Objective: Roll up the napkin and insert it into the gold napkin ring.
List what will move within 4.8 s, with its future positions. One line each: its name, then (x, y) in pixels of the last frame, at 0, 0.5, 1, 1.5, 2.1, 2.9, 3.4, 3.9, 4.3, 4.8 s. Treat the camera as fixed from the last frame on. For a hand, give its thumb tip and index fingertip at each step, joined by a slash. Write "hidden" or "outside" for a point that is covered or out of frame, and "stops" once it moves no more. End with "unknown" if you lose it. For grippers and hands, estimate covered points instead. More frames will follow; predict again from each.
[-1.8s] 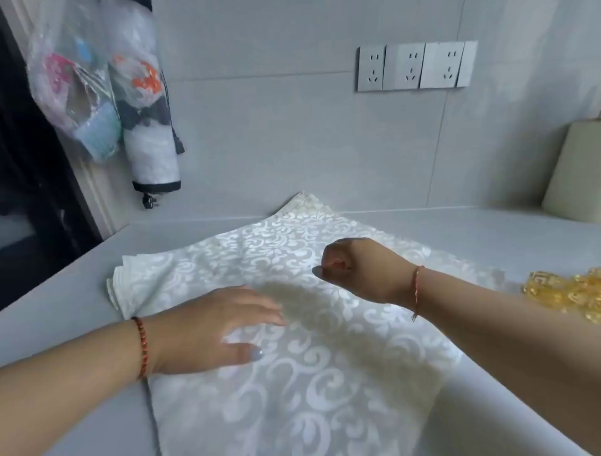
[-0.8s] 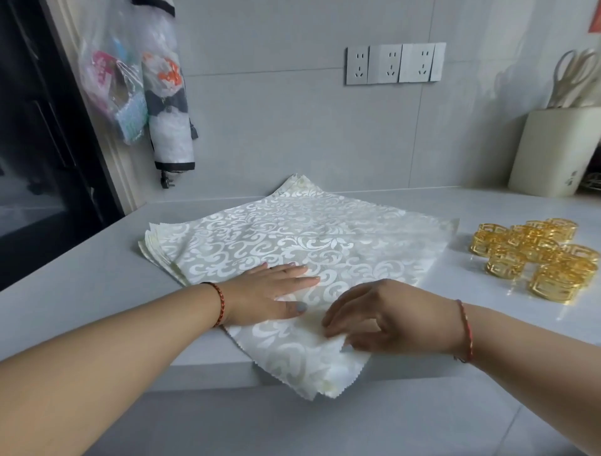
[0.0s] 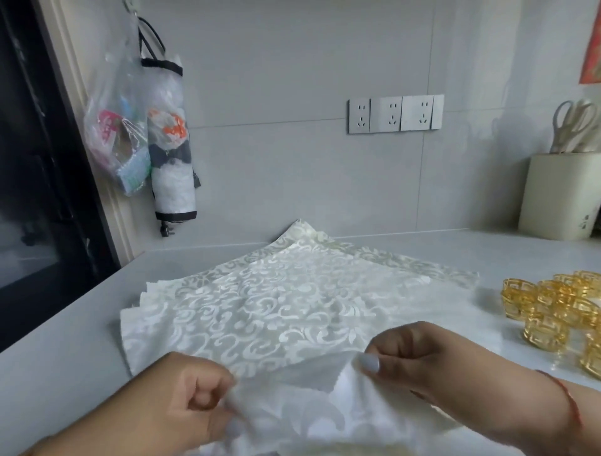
left hand: (243, 452)/(233, 427) (266, 275)/(256, 279) (273, 260)/(265, 259) (276, 262)/(274, 265) (285, 256)/(287, 253) (295, 260)/(290, 259) (287, 265)/(286, 267) (295, 270)/(295, 264) (285, 268)/(291, 268) (295, 276)/(293, 268)
right hand: (352, 356)/(403, 388) (324, 260)/(331, 269) (322, 253)/(330, 258) (317, 257)/(327, 256) (320, 253)/(314, 250) (305, 262)/(309, 258) (315, 262)/(312, 264) (310, 267)/(314, 261) (322, 265)/(317, 265) (312, 275)/(312, 268)

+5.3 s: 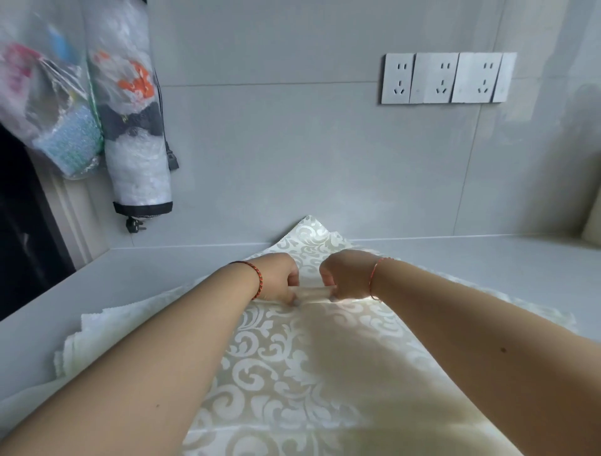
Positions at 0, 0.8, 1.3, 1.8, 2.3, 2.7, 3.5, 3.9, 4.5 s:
white damask cloth napkin: (315, 362) (316, 362) (317, 366) (321, 362) (324, 377) (323, 368) (328, 386) (326, 390) (328, 394)
left hand: (299, 302)/(295, 295) (294, 312)/(293, 298) (279, 323)/(275, 324) (291, 333)/(291, 314) (285, 336)/(287, 351) (286, 349)/(291, 332) (292, 370)/(290, 361) (276, 372)/(295, 375) (284, 387)/(289, 378)
right hand: (333, 291)/(328, 288) (344, 307)/(344, 297) (359, 309)/(357, 315) (351, 326)/(349, 312) (365, 332)/(364, 337) (362, 339)/(359, 328) (364, 366)/(366, 354) (382, 365)/(365, 373) (374, 373)/(373, 370)

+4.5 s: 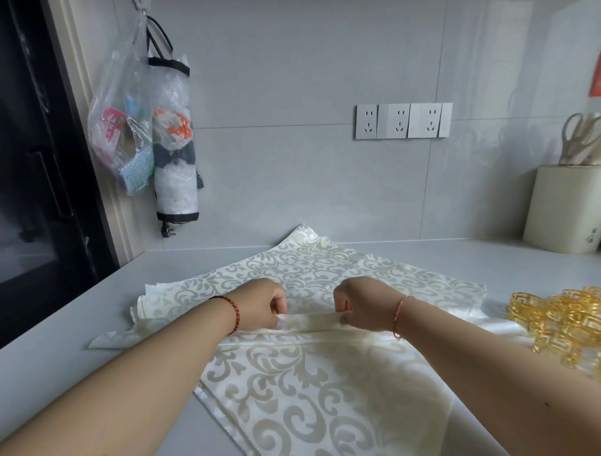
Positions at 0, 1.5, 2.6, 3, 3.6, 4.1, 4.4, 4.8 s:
white damask cloth napkin: (310, 327) (291, 353) (273, 382) (283, 381) (337, 354) (353, 360) (355, 359) (368, 364)
left hand: (282, 323)/(285, 316) (270, 358)/(262, 352) (229, 376)/(254, 392) (269, 383)/(257, 378) (331, 343)/(314, 347) (335, 358)/(325, 353) (333, 344)/(329, 352) (320, 358)/(345, 362)
right hand: (340, 315)/(339, 313) (307, 346)/(314, 340) (318, 357)/(279, 370) (311, 358)/(290, 371) (334, 351)/(342, 355) (359, 358)/(374, 358) (366, 353)/(375, 352) (375, 362)/(379, 360)

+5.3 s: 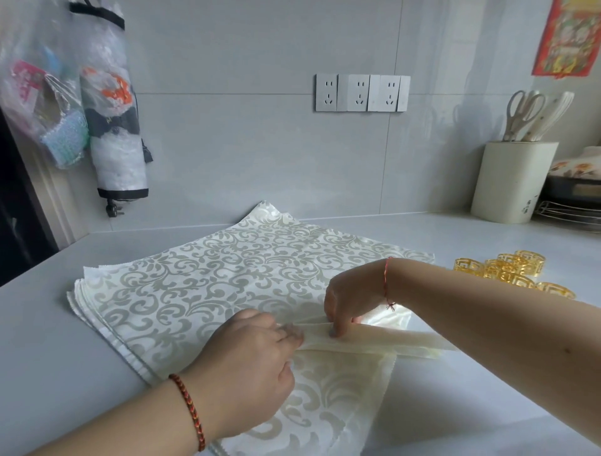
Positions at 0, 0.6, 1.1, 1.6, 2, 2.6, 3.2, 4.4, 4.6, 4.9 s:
white damask cloth napkin: (329, 338) (344, 329) (352, 328) (321, 339) (311, 343) (305, 341) (330, 334) (261, 302) (259, 305) (265, 313)
gold napkin ring: (489, 304) (489, 304) (489, 304) (489, 304) (489, 304) (489, 304) (489, 304) (401, 296) (385, 302) (355, 313)
left hand: (291, 369)/(303, 354) (293, 373)/(302, 356) (289, 366)/(307, 349) (292, 326)/(286, 334) (307, 334)/(291, 333) (304, 339)/(313, 324) (329, 335)/(339, 334) (243, 322)/(262, 293) (249, 345)/(261, 302) (242, 323)/(268, 308)
right hand: (330, 332)/(341, 331) (366, 313)/(374, 299) (398, 282)/(374, 313) (318, 322)/(319, 319) (312, 327)/(315, 314) (316, 330)/(324, 325) (420, 276)/(431, 275) (405, 317)/(404, 285) (393, 327)/(389, 290) (358, 336)/(358, 296)

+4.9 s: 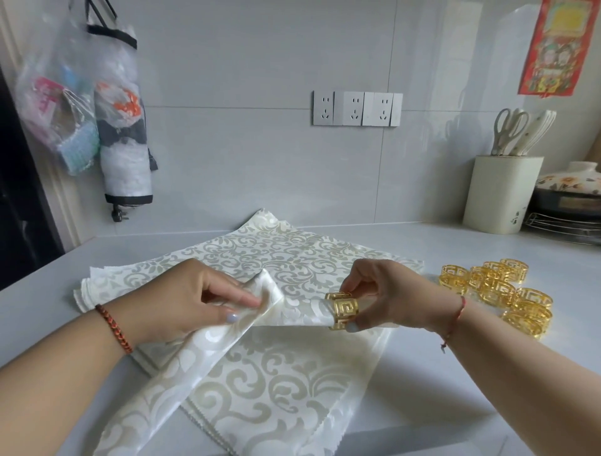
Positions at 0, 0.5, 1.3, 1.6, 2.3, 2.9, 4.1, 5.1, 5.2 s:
white damask cloth napkin: (258, 307) (254, 318) (252, 341) (256, 331) (267, 306) (262, 305) (271, 286) (411, 218) (413, 219)
gold napkin ring: (342, 310) (296, 310) (282, 316) (286, 303) (286, 290) (278, 293) (289, 277) (424, 214) (424, 217)
left hand: (237, 317)/(260, 302) (253, 325)/(276, 289) (259, 336)/(261, 296) (263, 321)/(265, 283) (293, 287)/(286, 292) (278, 280)/(258, 294) (261, 286)/(257, 266) (397, 219)/(391, 215) (401, 219)/(397, 216)
right hand: (345, 332)/(345, 295) (295, 332)/(308, 300) (289, 336)/(290, 296) (290, 281)/(301, 304) (315, 260)/(326, 282) (297, 283)/(300, 281) (310, 274)/(310, 261) (444, 219)/(439, 211) (440, 220)/(436, 215)

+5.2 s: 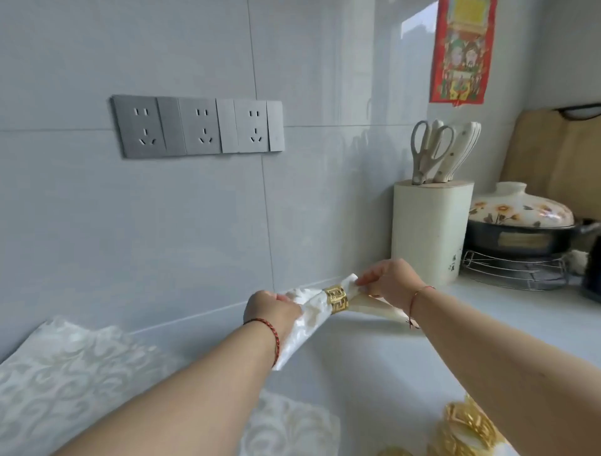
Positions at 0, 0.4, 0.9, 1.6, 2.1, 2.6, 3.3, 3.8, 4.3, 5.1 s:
white damask cloth napkin: (319, 304) (327, 281) (325, 281) (335, 282) stops
gold napkin ring: (336, 299) (338, 274) (336, 276) (335, 283) stops
white damask cloth napkin: (103, 400) (103, 400) (103, 400) (103, 400) (103, 400) outside outside outside outside outside
left hand: (302, 306)/(293, 306) (315, 282)/(317, 276) (303, 291)/(303, 279) outside/(127, 412) unknown
right hand: (362, 291)/(354, 286) (368, 269)/(353, 266) (373, 268)/(349, 260) outside unknown

